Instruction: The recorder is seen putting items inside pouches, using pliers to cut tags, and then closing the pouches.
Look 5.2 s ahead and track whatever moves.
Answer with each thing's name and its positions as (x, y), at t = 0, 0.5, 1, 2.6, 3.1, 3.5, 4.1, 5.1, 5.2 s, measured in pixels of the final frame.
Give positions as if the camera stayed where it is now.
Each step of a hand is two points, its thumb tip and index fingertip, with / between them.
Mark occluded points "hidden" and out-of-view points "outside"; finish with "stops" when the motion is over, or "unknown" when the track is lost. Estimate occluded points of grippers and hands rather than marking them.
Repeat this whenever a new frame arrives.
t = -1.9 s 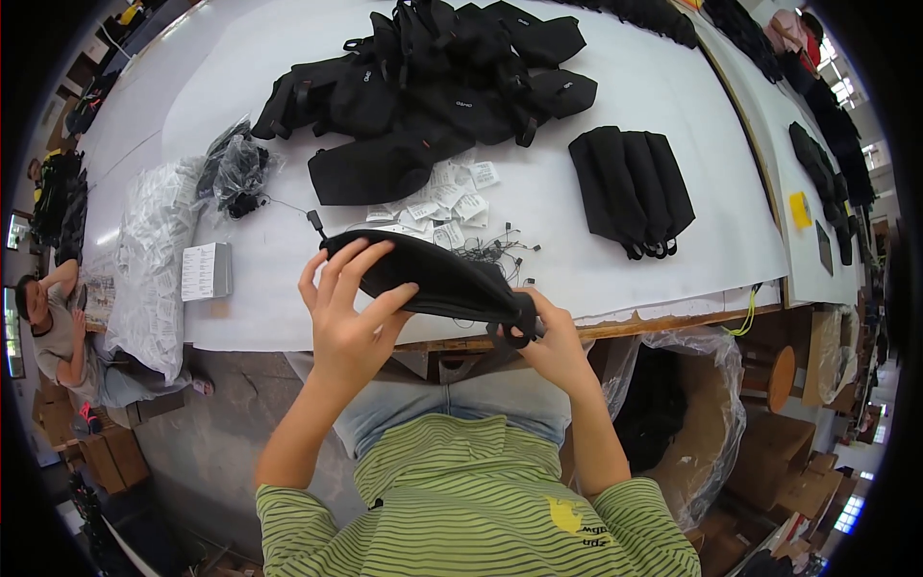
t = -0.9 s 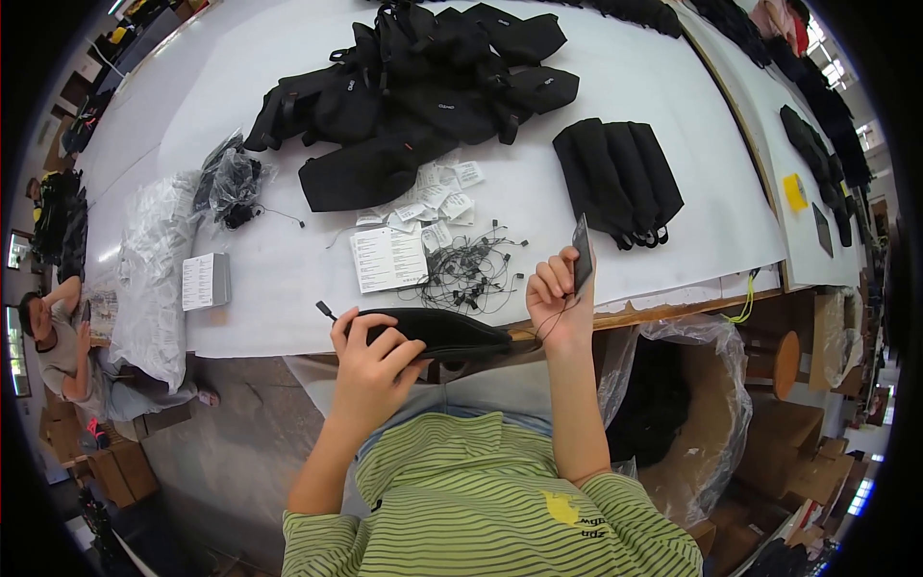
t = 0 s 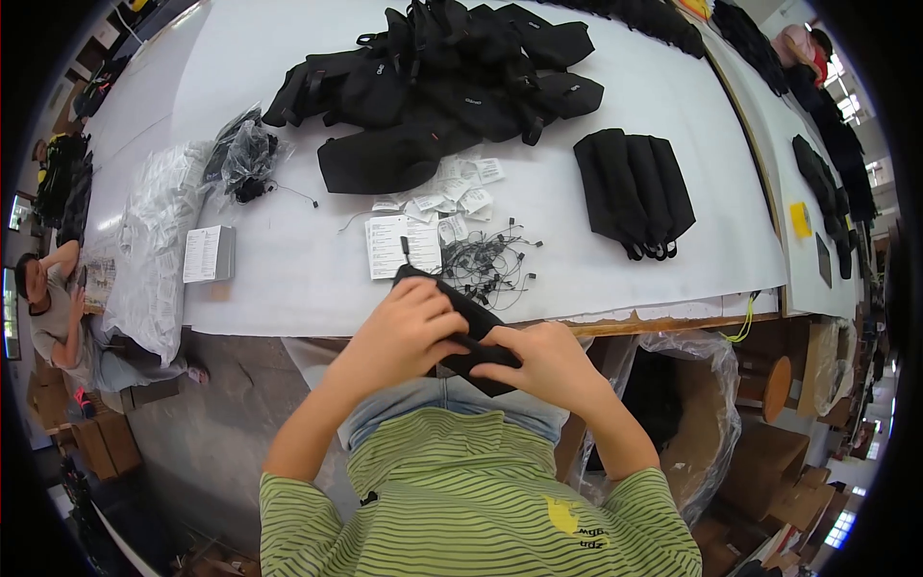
black zippered pouch: (469, 329) (486, 303) (447, 268) (445, 321) (496, 315) (468, 341) (454, 380) stops
left hand: (453, 348)/(458, 328) (439, 196)/(435, 189) (445, 296)/(434, 259) (446, 340)/(470, 299) (488, 334)/(456, 283) (466, 319)/(464, 302) (473, 331)/(470, 320) (463, 331)/(458, 327) (464, 333)/(459, 329)
right hand: (477, 371)/(491, 351) (521, 338)/(524, 324) (488, 328)/(496, 313) (493, 319)/(496, 309) (522, 307)/(545, 249) (506, 311)/(495, 283) (506, 312)/(508, 305) (747, 315)/(752, 314) (750, 310)/(758, 308)

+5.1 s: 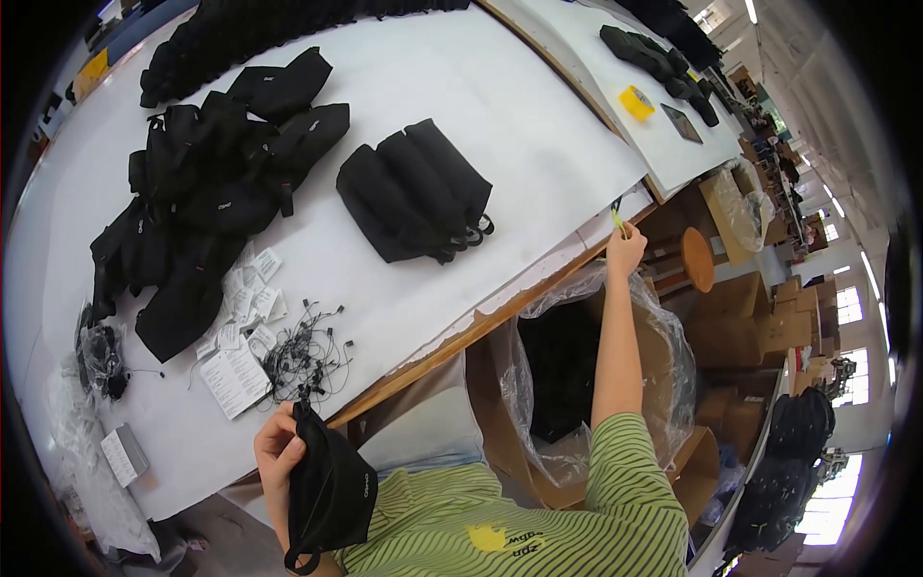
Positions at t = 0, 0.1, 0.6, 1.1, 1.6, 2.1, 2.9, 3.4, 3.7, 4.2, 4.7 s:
black zippered pouch: (329, 490) (331, 487) (333, 483) (316, 512) (314, 554) (312, 563) (317, 564) (310, 567) stops
thread snips with neon yellow cord: (617, 212) (619, 208) (613, 216) (624, 239) (363, 401) (321, 481) hidden hidden (330, 488) (342, 482) (348, 457)
left hand: (303, 442)/(303, 437) (307, 441)/(306, 436) (312, 436)/(311, 432) (307, 439)/(313, 441) (314, 482)/(319, 484) (313, 499)/(318, 497) (320, 501)/(322, 495) (311, 508)/(323, 510) stops
right hand: (619, 227)/(625, 222) (622, 219)/(630, 212) (610, 215)/(626, 212) (625, 231)/(620, 231) (386, 390)/(370, 379) (361, 471)/(323, 458) unknown

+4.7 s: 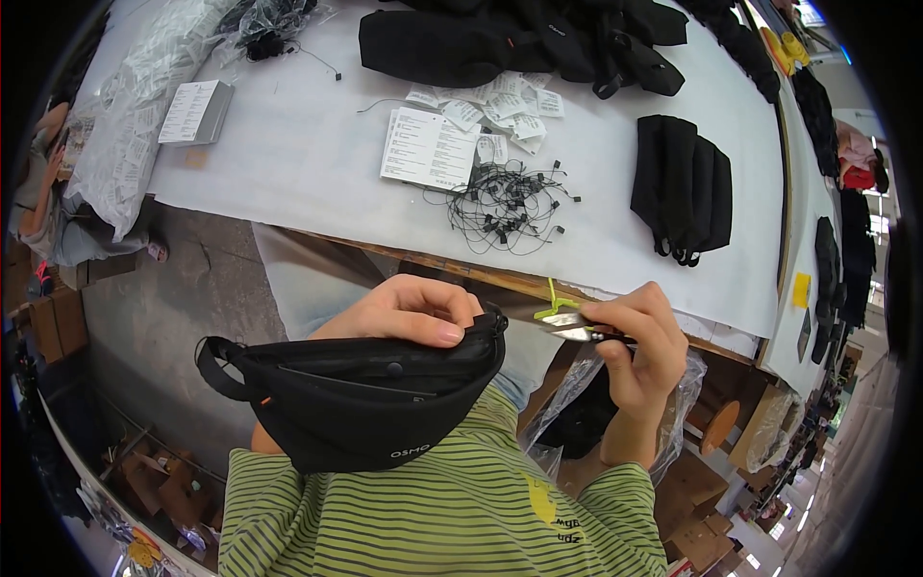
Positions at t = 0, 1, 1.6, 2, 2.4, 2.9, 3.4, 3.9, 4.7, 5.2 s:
black zippered pouch: (369, 401) (380, 405) (376, 405) (379, 402) (379, 405) (381, 405) (387, 406) (394, 400) (398, 396) (395, 392)
thread snips with neon yellow cord: (588, 330) (536, 337) (537, 339) (539, 337) (544, 339) (543, 337) (595, 246) (596, 287) (583, 296) (601, 290)
black and white hang tag: (372, 388) (380, 396) (382, 395) (384, 393) (384, 397) (385, 395) (387, 409) (386, 406) (388, 396) (384, 392)
left hand: (455, 341)/(455, 346) (462, 337)/(458, 342) (463, 339)/(463, 345) (464, 341)/(462, 344) (467, 344)/(463, 348) (469, 344)/(461, 350) (472, 350)/(465, 351) (469, 344)/(465, 350) stops
right hand: (573, 347)/(581, 309) (543, 352)/(545, 313) (546, 357)/(544, 316) (547, 356)/(545, 317) (546, 355)/(548, 318) (547, 356)/(549, 315) (601, 249)/(600, 244) (586, 294)/(593, 281) (582, 294)/(586, 309) (599, 293)/(581, 303)

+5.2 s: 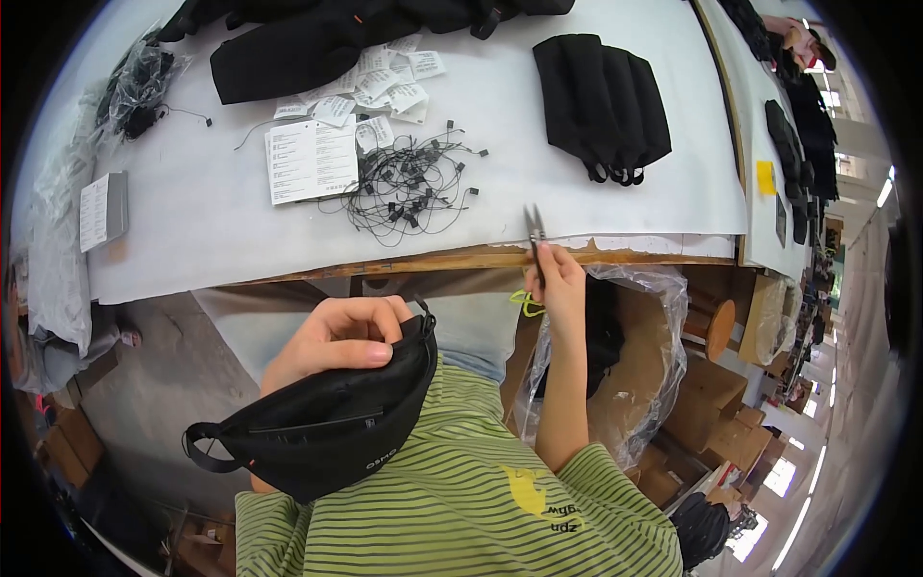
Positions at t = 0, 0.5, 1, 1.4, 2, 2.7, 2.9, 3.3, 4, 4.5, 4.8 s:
black zippered pouch: (335, 426) (348, 424) (393, 412) (399, 411) (389, 412) (407, 305) (382, 305) (387, 285) (365, 267) (367, 274) (392, 299)
thread snips with neon yellow cord: (538, 242) (545, 288) (519, 316) (500, 308) (599, 217) (595, 205) stops
black and white hang tag: (325, 428) (345, 435) (396, 434) (401, 433) hidden hidden hidden (405, 300) hidden hidden hidden
left hand: (387, 353)/(390, 361) (398, 361)/(397, 364) (415, 357)/(417, 345) (427, 360)/(428, 347) (418, 352)/(425, 343) (381, 292)/(369, 279) (356, 277)/(334, 279) (338, 280)/(309, 275) (358, 276)/(379, 245) (353, 270)/(366, 245) (389, 290)/(397, 258)
right hand: (543, 242)/(528, 258) (550, 289)/(535, 308) (499, 353)/(487, 314) (443, 352)/(473, 295) (581, 213)/(583, 212) (400, 327)/(435, 225) (382, 323)/(413, 216) (420, 274)/(414, 211) (404, 298)/(405, 256) (425, 332)/(398, 273) (445, 207)/(443, 189)

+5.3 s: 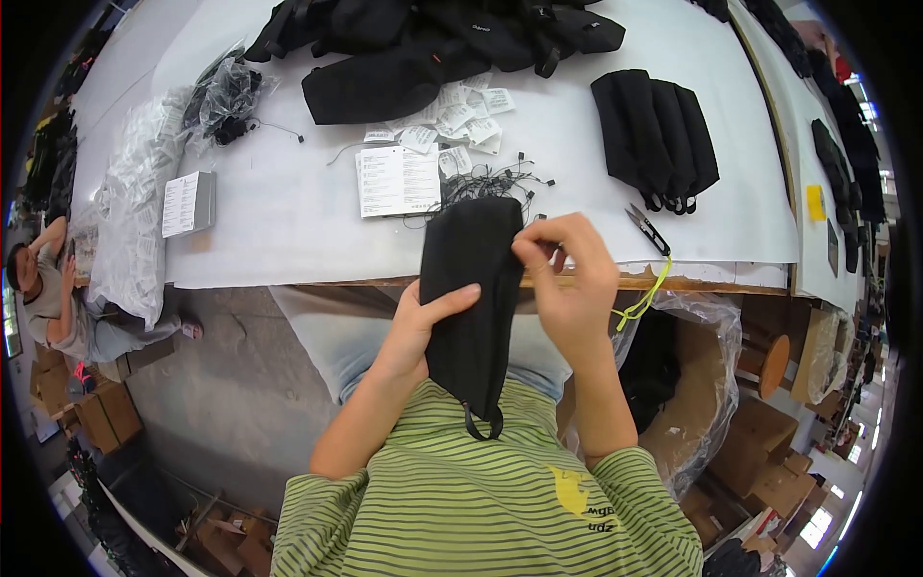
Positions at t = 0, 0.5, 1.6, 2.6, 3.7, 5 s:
black zippered pouch: (470, 300) (410, 255) (403, 247) (420, 235) (447, 232) (543, 258)
thread snips with neon yellow cord: (649, 231) (649, 231) (649, 231) (688, 254) (754, 274) (754, 274)
left hand: (472, 289)/(474, 274) (403, 240)/(416, 234) (416, 269)/(424, 241) (370, 228)/(405, 218) (397, 237)/(419, 213) (437, 197)/(445, 189)
right hand: (520, 243)/(530, 240) (462, 351)/(470, 345) (457, 347)/(467, 336) (684, 267)/(696, 261) (698, 261)/(711, 245) (596, 254)/(586, 225)

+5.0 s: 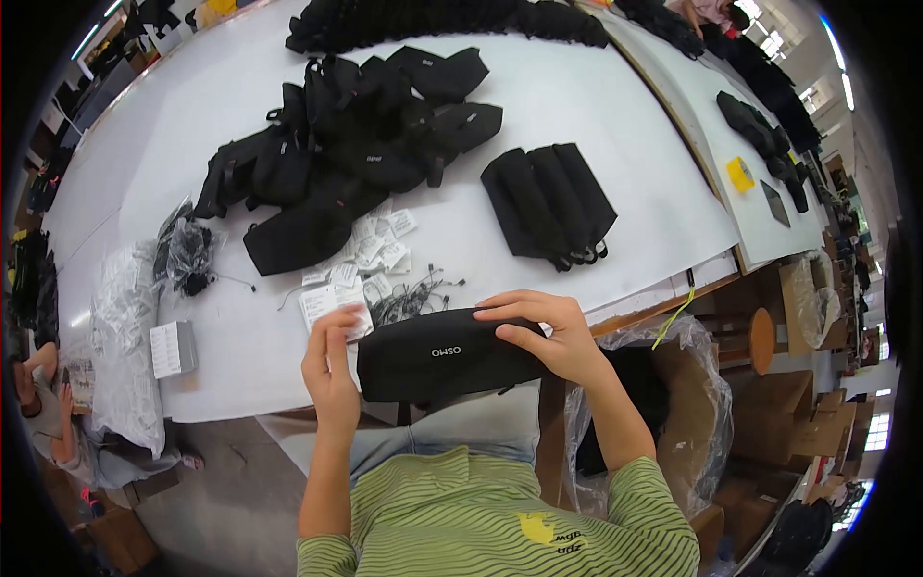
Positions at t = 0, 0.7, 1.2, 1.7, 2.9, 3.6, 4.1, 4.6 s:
black zippered pouch: (447, 355) (651, 157) (603, 195) stops
black tag string: hidden hidden hidden hidden (528, 274) (521, 282) (403, 339) (413, 334)
black and white hang tag: (332, 301) (332, 301) (332, 301) (332, 301) (332, 301) (323, 319) (312, 337) (363, 369)
left hand: (355, 328)/(362, 319) (409, 388)/(416, 373) (417, 399)/(425, 389) (405, 348)/(401, 342) (384, 312)/(386, 300) (317, 316)/(291, 307) (353, 321)/(322, 306) (408, 352)/(396, 338)
right hand: (495, 337)/(479, 316) (672, 184)/(673, 173) (611, 210)/(612, 200) (538, 281)/(542, 274) (563, 276)/(570, 276) (486, 266)/(498, 265) (409, 319)/(417, 318) (415, 339)/(419, 340)

